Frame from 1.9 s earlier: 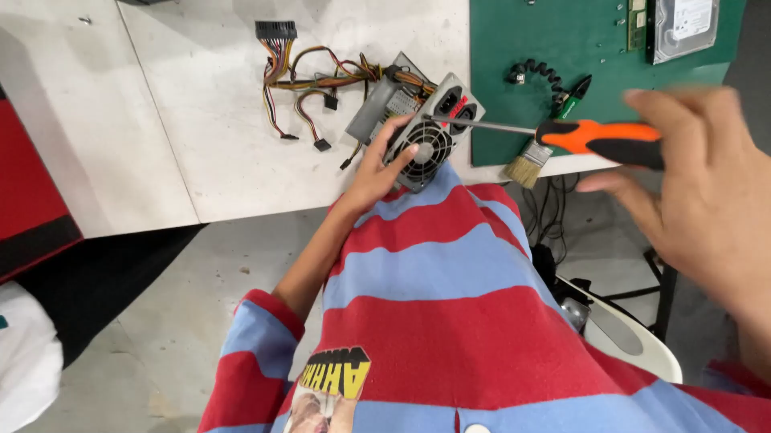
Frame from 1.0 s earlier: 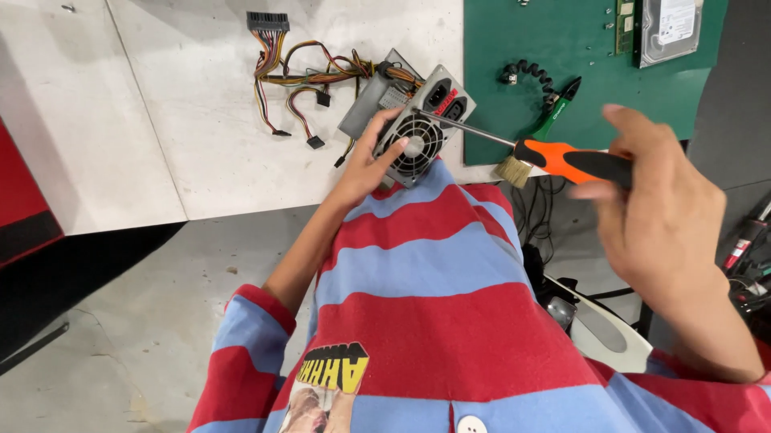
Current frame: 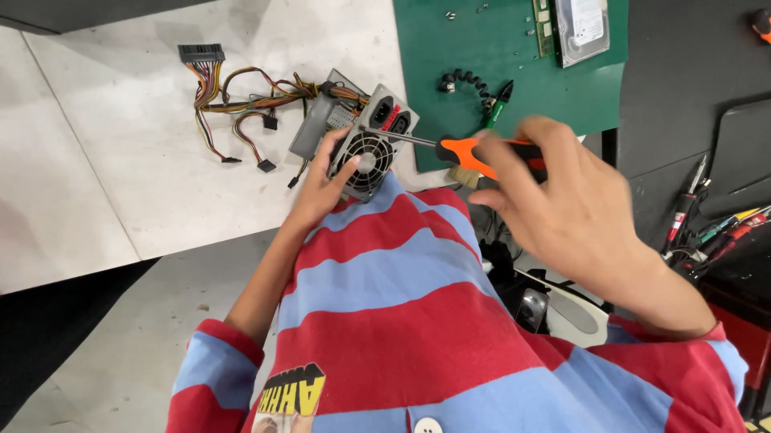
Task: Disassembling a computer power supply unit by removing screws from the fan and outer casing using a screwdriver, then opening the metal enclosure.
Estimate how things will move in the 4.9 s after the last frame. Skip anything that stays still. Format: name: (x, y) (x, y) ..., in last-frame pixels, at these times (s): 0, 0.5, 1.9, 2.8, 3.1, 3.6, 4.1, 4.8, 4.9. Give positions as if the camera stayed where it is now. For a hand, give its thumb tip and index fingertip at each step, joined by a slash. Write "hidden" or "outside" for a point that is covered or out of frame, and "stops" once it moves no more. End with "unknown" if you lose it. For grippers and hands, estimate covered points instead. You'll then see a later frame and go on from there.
orange and black screwdriver: (458, 150) (465, 141) (467, 149) (458, 158) (459, 161) (463, 158) (467, 147) (450, 177) (454, 176)
left hand: (356, 156)/(354, 130) (354, 154)/(352, 128) (361, 157)/(358, 130) (356, 156)/(353, 123) (349, 154)/(348, 121) (362, 161)/(361, 129) (362, 162)/(356, 125) (358, 126)/(357, 125) (356, 124)/(355, 120)
right hand: (472, 187)/(490, 141) (503, 171)/(507, 124) (489, 183)/(533, 121) (492, 181)/(498, 166) (480, 195)/(515, 155) (489, 180)/(518, 139) (528, 150)/(513, 135) (552, 219)/(469, 200) (513, 208)/(479, 190)

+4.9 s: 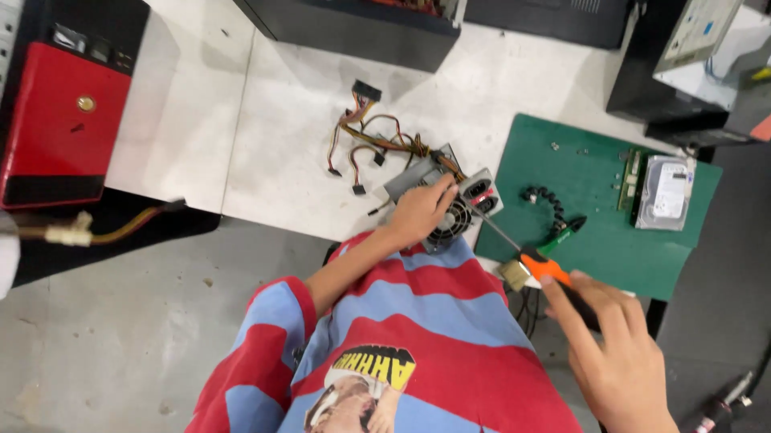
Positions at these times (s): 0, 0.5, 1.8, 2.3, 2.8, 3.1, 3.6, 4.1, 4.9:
orange and black screwdriver: (532, 261) (533, 255) (541, 245) (522, 262) (526, 240) (531, 237) (525, 235) (532, 230) (614, 281)
left hand: (456, 190)/(453, 188) (457, 192)/(451, 194) (457, 189)/(450, 200) (457, 189)/(448, 200) (451, 179)/(445, 182) (456, 182)/(443, 186) (451, 179)/(445, 187) (446, 176)/(444, 183) (457, 194)/(450, 190)
right hand: (573, 310)/(551, 280) (598, 310)/(537, 273) (609, 291)/(570, 239) (535, 309)/(542, 271) (544, 268)/(562, 234) (553, 257)/(562, 234) (547, 257)/(570, 238) (548, 254)/(586, 213) (720, 314)/(709, 303)

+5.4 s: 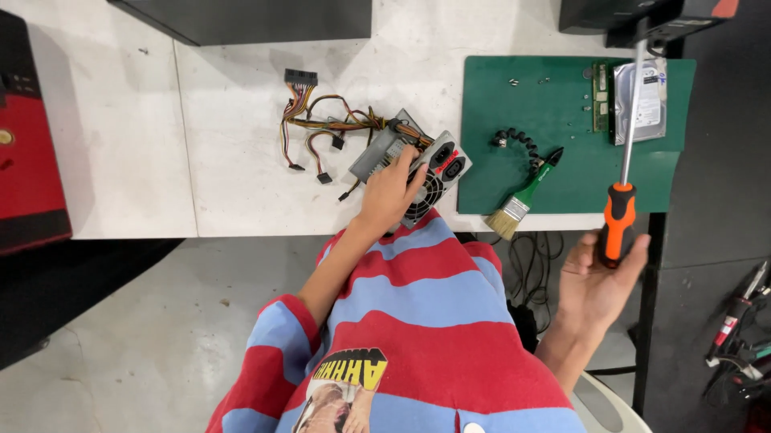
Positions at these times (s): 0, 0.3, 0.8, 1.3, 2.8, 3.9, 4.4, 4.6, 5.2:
grey computer power supply with cables: (412, 166) (421, 168) (408, 148) stops
orange and black screwdriver: (624, 178) (597, 184) (559, 211) (637, 210) (594, 202) (488, 238) (479, 231) (481, 229) (499, 233)
small silver screw: hidden hidden hidden hidden hidden (402, 131) (391, 127) (389, 121) (405, 128)
left hand: (424, 166)/(416, 162) (443, 211)/(442, 183) (433, 179)/(435, 163) (500, 89)/(510, 73) (500, 87)/(499, 84) (383, 119)/(397, 120) (385, 125)/(401, 128) (387, 124)/(401, 127) (399, 127)/(411, 123)
right hand: (645, 240)/(608, 227) (580, 226)/(571, 209) (547, 255)/(548, 233) (614, 246)/(620, 230) (582, 230)/(582, 226) (502, 281)/(515, 256) (496, 274)/(512, 253) (499, 276)/(515, 253) (524, 266)/(541, 258)

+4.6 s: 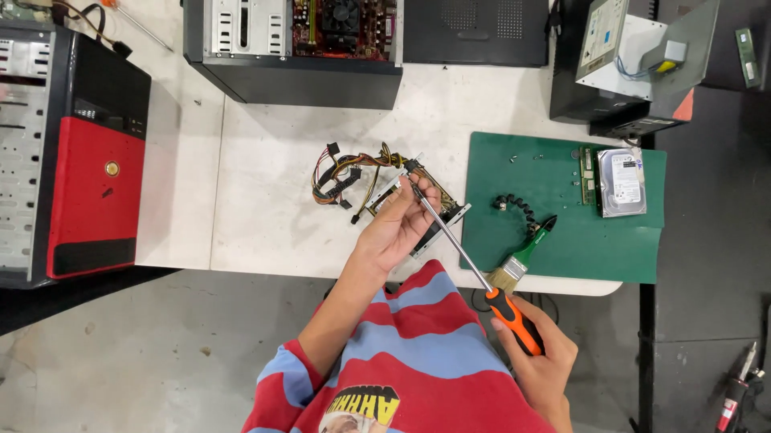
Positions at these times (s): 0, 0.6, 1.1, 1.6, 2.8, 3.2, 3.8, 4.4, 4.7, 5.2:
grey computer power supply with cables: (418, 208) (418, 208) (418, 208) (418, 208) (418, 208) (412, 205) (416, 210) (414, 196) (410, 195) (412, 188)
orange and black screwdriver: (481, 277) (497, 280) (524, 283) (534, 282) (547, 274) (581, 278) (533, 256) (535, 245) (520, 237) (507, 231)
small silver screw: (406, 176) (420, 182) (450, 176) (445, 178) (486, 160) (553, 165) (516, 159) (520, 154) (502, 155) (481, 145)
left hand: (404, 177)/(415, 181) (415, 180)/(425, 178) (445, 172)/(455, 172) (441, 170)/(449, 177) (478, 177)/(480, 152) (420, 256)/(416, 235) (426, 262)/(425, 232) (407, 209)/(396, 198) (395, 210)/(393, 200) (399, 208)/(390, 180)
right hand: (497, 322)/(512, 301) (520, 312)/(535, 304) (567, 314)/(552, 320) (574, 302)/(566, 308) (571, 299)/(574, 306) (604, 319)/(603, 311) (519, 296)/(547, 286) (521, 291)/(549, 276) (514, 287)/(537, 276) (498, 276)/(525, 259)

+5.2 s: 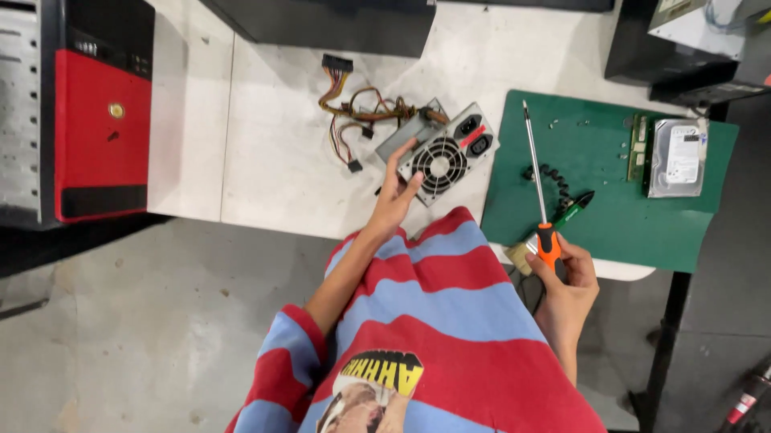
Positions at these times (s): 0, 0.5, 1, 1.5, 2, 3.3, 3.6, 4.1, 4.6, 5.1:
orange and black screwdriver: (541, 207) (539, 241) (520, 248) (537, 244) (531, 240) (516, 243) (525, 232) (533, 225) (545, 209) (554, 200)
small silver screw: (524, 103) (501, 154) (468, 169) (488, 165) (475, 164) (456, 174) (458, 170) (451, 167) stops
left hand: (421, 172)/(413, 139) (406, 163)/(400, 163) (403, 162)/(398, 152) (397, 161)/(392, 151) (394, 162)/(383, 153) (396, 157)/(384, 151) (396, 163)/(384, 150) (396, 165)/(383, 163) stops
right hand: (524, 255)/(557, 240) (534, 285)/(563, 269) (521, 283)/(544, 268) (540, 282)/(562, 269) (536, 277)/(558, 263) (545, 279)/(545, 261) (544, 255)/(572, 235) (612, 249)/(616, 240) (572, 240)/(636, 204) (635, 202)/(641, 191)

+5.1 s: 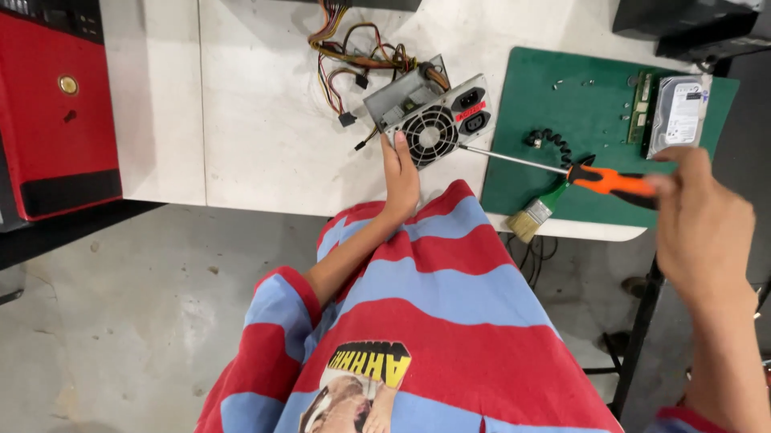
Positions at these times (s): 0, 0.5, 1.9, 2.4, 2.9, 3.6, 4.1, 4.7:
orange and black screwdriver: (570, 173) (563, 179) (560, 195) (559, 199) (553, 198) (548, 199) (537, 200) (545, 197)
right hand: (657, 173)/(663, 162) (589, 201)/(610, 166) (595, 209)/(597, 215) (599, 218)/(603, 221) (594, 213)/(596, 219) (587, 218)/(584, 222) (562, 223)/(562, 231) (573, 215)/(579, 217)

